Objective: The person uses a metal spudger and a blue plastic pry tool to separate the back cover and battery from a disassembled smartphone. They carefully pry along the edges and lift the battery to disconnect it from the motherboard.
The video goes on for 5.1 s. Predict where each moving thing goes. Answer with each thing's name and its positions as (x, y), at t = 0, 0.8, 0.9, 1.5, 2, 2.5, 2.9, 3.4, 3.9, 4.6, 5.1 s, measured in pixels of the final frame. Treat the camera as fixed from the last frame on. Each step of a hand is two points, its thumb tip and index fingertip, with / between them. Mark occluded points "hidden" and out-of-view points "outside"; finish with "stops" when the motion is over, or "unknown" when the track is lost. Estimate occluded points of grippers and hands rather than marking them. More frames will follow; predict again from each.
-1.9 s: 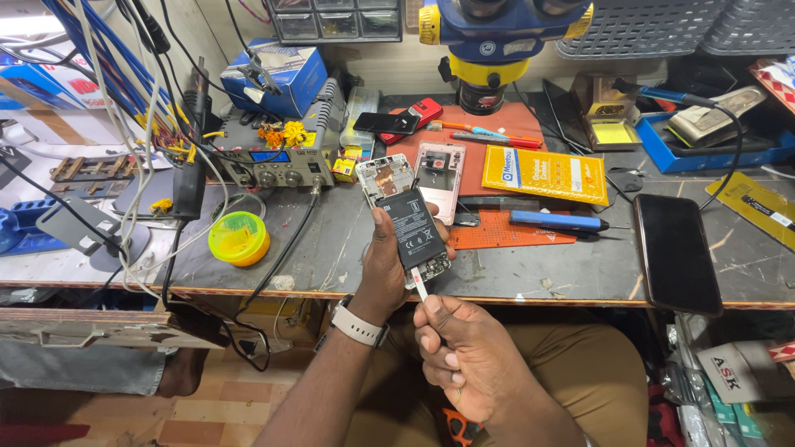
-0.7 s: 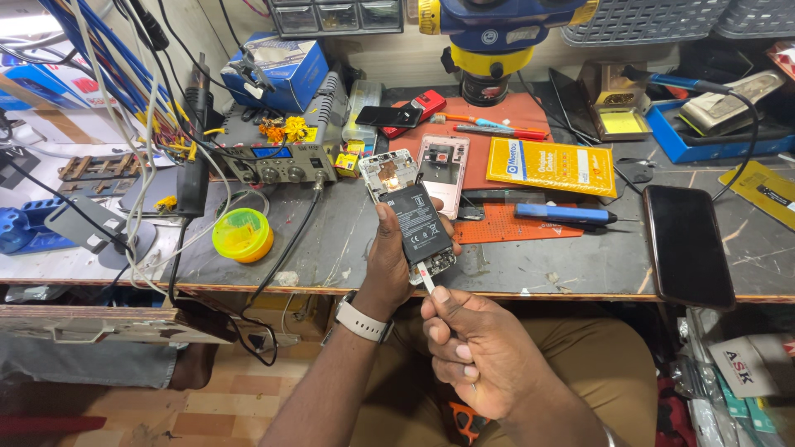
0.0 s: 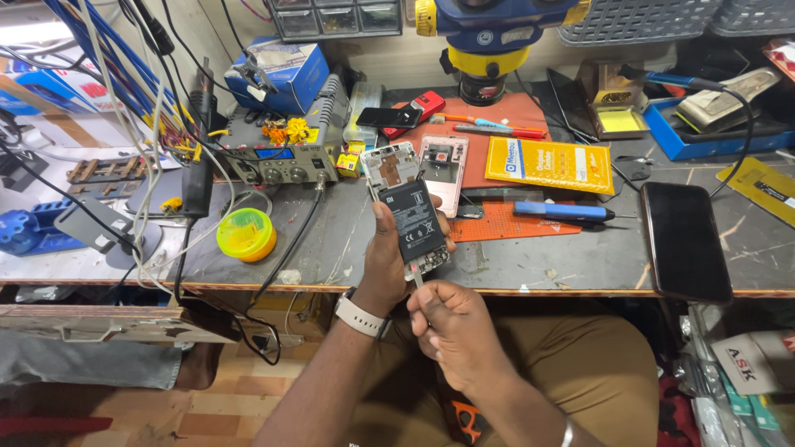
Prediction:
metal spudger: (430, 313) (453, 306) (455, 305) (458, 305) (461, 305) (461, 302) (464, 300) (433, 313) (439, 319) (448, 304) (457, 294)
right hand: (423, 290)/(415, 308) (445, 272)/(437, 293) (445, 270)/(437, 291) unknown

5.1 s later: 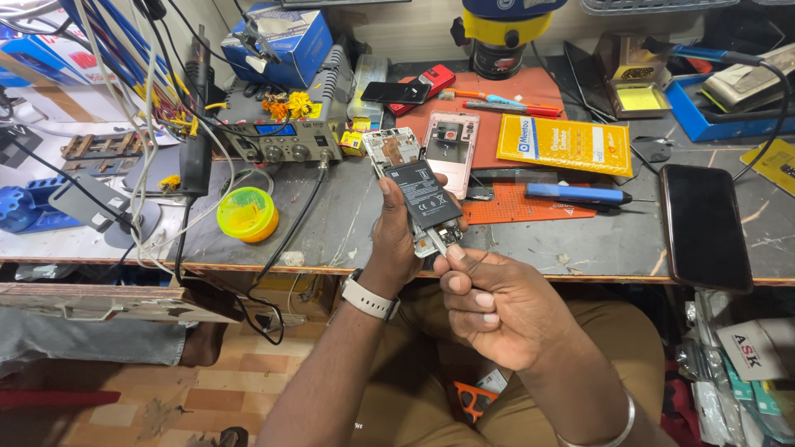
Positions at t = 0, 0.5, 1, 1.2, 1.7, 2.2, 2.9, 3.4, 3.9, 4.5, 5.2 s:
opened white smartphone chassis: (412, 191) (411, 191) (409, 191) (409, 191) (406, 191) (411, 191) (388, 187) (397, 189) (411, 198) (402, 196) (413, 195)
black phone battery: (422, 195) (421, 194) (421, 193) (420, 193) (419, 191) (426, 202) (400, 190) (413, 194) (428, 200) (581, 146) (566, 135)
metal spudger: (463, 279) (468, 277) (472, 271) (472, 269) (476, 256) (490, 292) (540, 142) (528, 134) stops
left hand: (377, 183)/(441, 181) (376, 185)/(439, 181) (374, 186)/(437, 181) (374, 185)/(437, 181) (375, 184)/(432, 179) (393, 198)/(434, 180) (365, 188)/(416, 171) (387, 188)/(434, 180) (401, 194)/(440, 206) (365, 190)/(438, 182) (374, 191)/(448, 178)
right hand: (459, 252)/(447, 268) (463, 246)/(451, 263) (463, 241)/(450, 259) (463, 239)/(451, 257) (464, 229)/(454, 247) (504, 301)/(503, 333) (561, 155)/(581, 132) (433, 235)/(432, 194) (443, 220)/(438, 180) (580, 147)/(608, 124) (486, 213)/(498, 197)

